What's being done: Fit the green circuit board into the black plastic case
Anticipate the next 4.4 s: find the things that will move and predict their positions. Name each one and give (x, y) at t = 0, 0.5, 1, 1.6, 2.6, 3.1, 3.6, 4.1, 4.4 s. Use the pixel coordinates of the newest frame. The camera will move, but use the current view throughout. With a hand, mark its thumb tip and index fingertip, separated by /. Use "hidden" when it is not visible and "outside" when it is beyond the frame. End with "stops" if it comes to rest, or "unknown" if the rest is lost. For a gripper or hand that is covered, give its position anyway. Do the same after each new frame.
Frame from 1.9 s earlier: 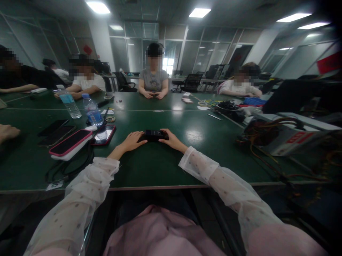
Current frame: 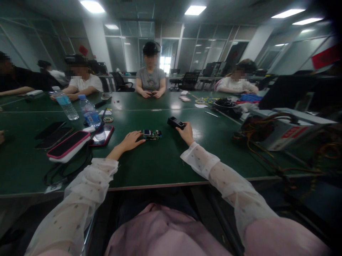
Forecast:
black plastic case: (177, 124) (176, 125) (176, 126) (169, 121) (153, 134) (153, 134) (155, 133) (159, 127) (171, 121)
right hand: (177, 128)/(183, 123) (176, 126)/(186, 121) (175, 128)/(183, 123) (170, 126)/(175, 121) (159, 138)/(160, 130) (159, 140)/(159, 129) (160, 138)/(161, 130) (163, 132)/(165, 124) (173, 126)/(178, 120)

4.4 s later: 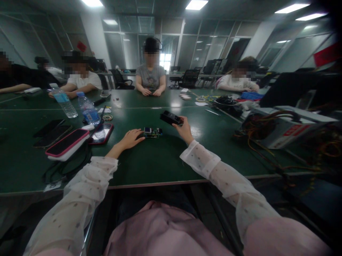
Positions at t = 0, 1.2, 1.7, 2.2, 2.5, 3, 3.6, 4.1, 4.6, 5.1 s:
black plastic case: (172, 119) (174, 124) (174, 124) (174, 123) (175, 123) (157, 126) (155, 130) (153, 133) stops

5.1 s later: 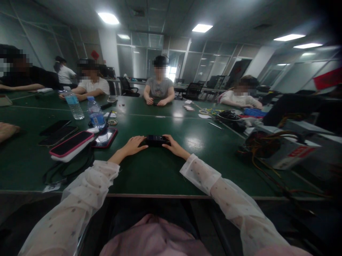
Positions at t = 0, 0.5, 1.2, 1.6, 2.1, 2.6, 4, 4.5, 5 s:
black plastic case: (156, 141) (156, 140) (158, 135) (157, 134) (158, 134) (159, 133) (175, 130) stops
left hand: (147, 146)/(146, 137) (148, 145)/(147, 139) (151, 139)/(150, 134) stops
right hand: (163, 145)/(163, 136) (163, 145)/(163, 137) (163, 139)/(164, 131) (162, 138)/(163, 130) (162, 138)/(163, 130) (163, 136)/(164, 130) (175, 133)/(181, 129) (175, 135)/(183, 127) (175, 135)/(180, 130)

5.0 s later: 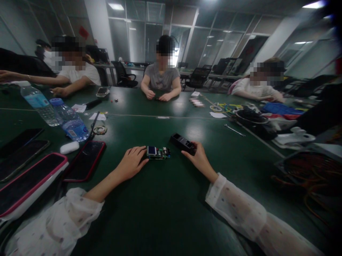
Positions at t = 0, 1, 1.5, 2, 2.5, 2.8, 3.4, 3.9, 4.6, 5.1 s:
black plastic case: (183, 144) (161, 148) (160, 152) stops
right hand: (183, 151)/(190, 142) (170, 155)/(171, 141) (167, 159)/(167, 146) stops

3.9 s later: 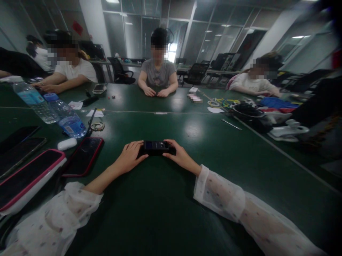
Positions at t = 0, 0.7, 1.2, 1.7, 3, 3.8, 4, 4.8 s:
black plastic case: (158, 147) (157, 147) (158, 148) (162, 144) (182, 136) (160, 144) stops
left hand: (148, 155)/(145, 145) (148, 155)/(145, 145) (148, 155)/(145, 145) (146, 153)/(146, 145) (146, 153)/(146, 144) (147, 154)/(145, 139) (148, 154)/(146, 137) (146, 153)/(147, 137)
right hand: (165, 154)/(164, 141) (165, 155)/(165, 141) (165, 155)/(165, 142) (167, 151)/(169, 139) (184, 141)/(189, 132) (166, 152)/(166, 139) stops

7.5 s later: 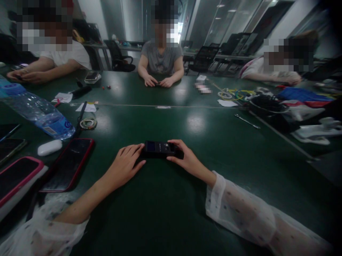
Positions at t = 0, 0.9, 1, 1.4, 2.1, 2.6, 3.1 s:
black plastic case: (161, 149) (167, 143) (170, 139) (190, 129) (187, 134) (185, 135) (185, 136)
right hand: (169, 158)/(169, 142) (173, 153)/(176, 137) (175, 150)/(180, 136) (191, 140)/(201, 130) (188, 141)/(196, 132) (187, 143)/(193, 132) (187, 143)/(193, 132)

